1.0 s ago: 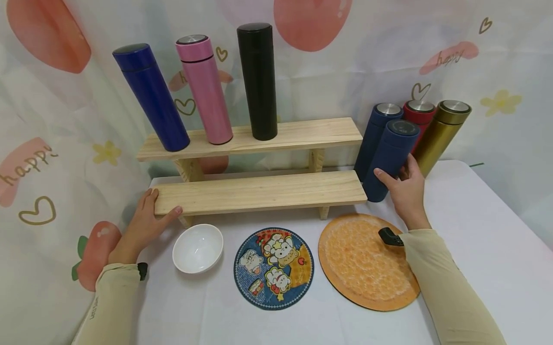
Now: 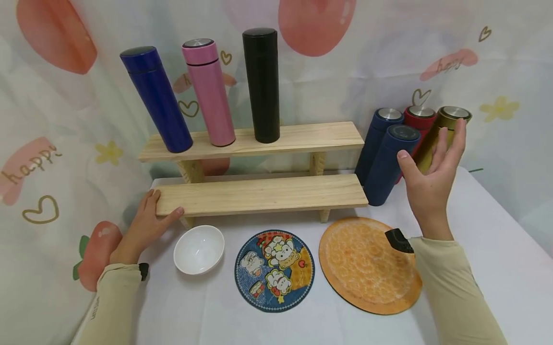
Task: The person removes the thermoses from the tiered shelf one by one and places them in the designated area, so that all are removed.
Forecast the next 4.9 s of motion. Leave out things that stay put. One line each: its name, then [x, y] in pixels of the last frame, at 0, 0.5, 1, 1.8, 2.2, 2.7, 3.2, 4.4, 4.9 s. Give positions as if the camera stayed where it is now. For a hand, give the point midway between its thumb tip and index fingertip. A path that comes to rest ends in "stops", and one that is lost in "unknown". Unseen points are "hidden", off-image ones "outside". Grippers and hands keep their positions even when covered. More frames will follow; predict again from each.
black thermos: [264, 87] [264, 87] [264, 87] [264, 87] [264, 87] [264, 87] [262, 87] [271, 98] [289, 104]
right hand: [438, 138] [409, 137] [344, 125] [304, 102] [291, 95] [281, 87] [271, 85] [281, 95] [299, 101]

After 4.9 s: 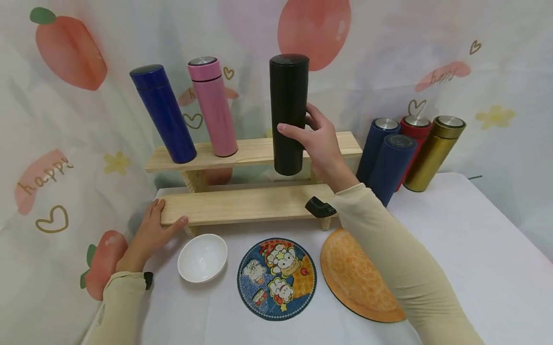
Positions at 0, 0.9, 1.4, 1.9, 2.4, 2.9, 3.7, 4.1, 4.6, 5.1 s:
black thermos: [289, 115] [317, 141] [337, 156] [361, 161] [390, 155] [427, 150] [447, 155] [436, 164] [423, 167] [420, 168]
right hand: [298, 112] [325, 138] [345, 151] [367, 159] [395, 153] [431, 147] [452, 151] [440, 159] [429, 163] [425, 164]

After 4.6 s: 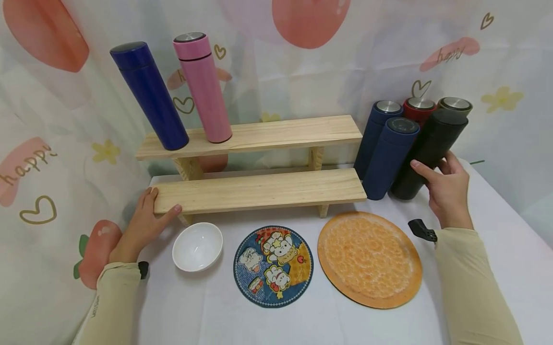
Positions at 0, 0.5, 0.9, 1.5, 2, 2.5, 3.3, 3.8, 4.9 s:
black thermos: [427, 154] [423, 155] [420, 154] stops
right hand: [432, 149] [428, 150] [423, 152] [443, 147] [465, 135] [465, 125] [369, 133] [315, 133] [255, 113]

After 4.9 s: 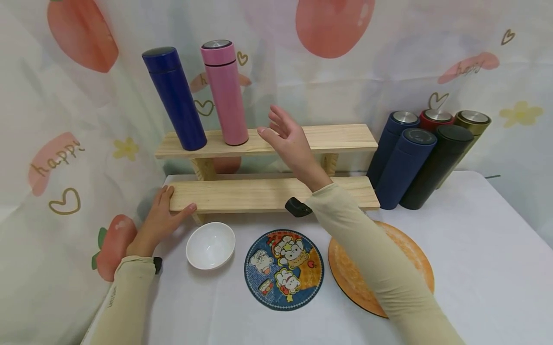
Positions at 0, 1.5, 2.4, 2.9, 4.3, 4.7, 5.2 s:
pink thermos: [226, 94] [226, 93] [240, 92] [250, 101] [313, 138] [328, 147] [353, 154]
right hand: [275, 117] [238, 96] [250, 96] [259, 106] [322, 142] [335, 152] [357, 158]

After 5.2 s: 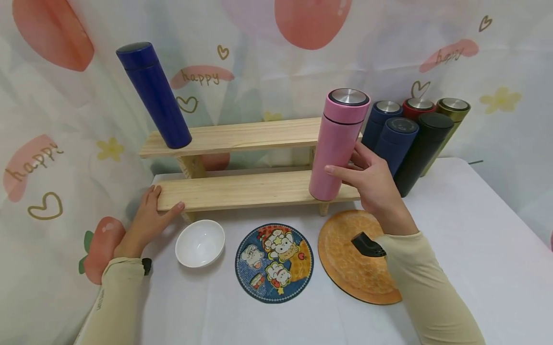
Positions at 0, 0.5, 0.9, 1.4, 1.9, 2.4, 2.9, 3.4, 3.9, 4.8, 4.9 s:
pink thermos: [337, 146] [362, 140] [399, 129] [459, 120] [479, 128] [493, 134] [472, 145] [453, 151] [448, 151] [447, 152] [441, 156]
right hand: [341, 150] [364, 146] [401, 139] [450, 132] unknown

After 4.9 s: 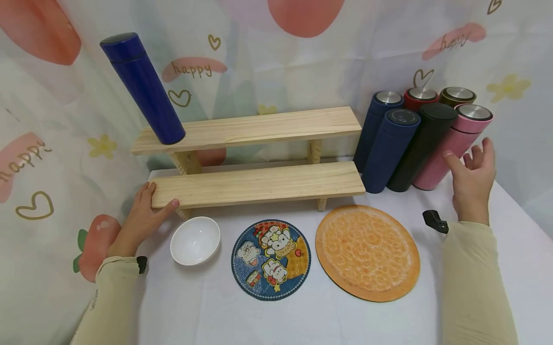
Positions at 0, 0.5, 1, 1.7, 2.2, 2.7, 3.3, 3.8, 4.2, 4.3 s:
right hand: [473, 143] [517, 120] [478, 111] [367, 131] [303, 142] [267, 137] [219, 118] [192, 107] [169, 92] [168, 91]

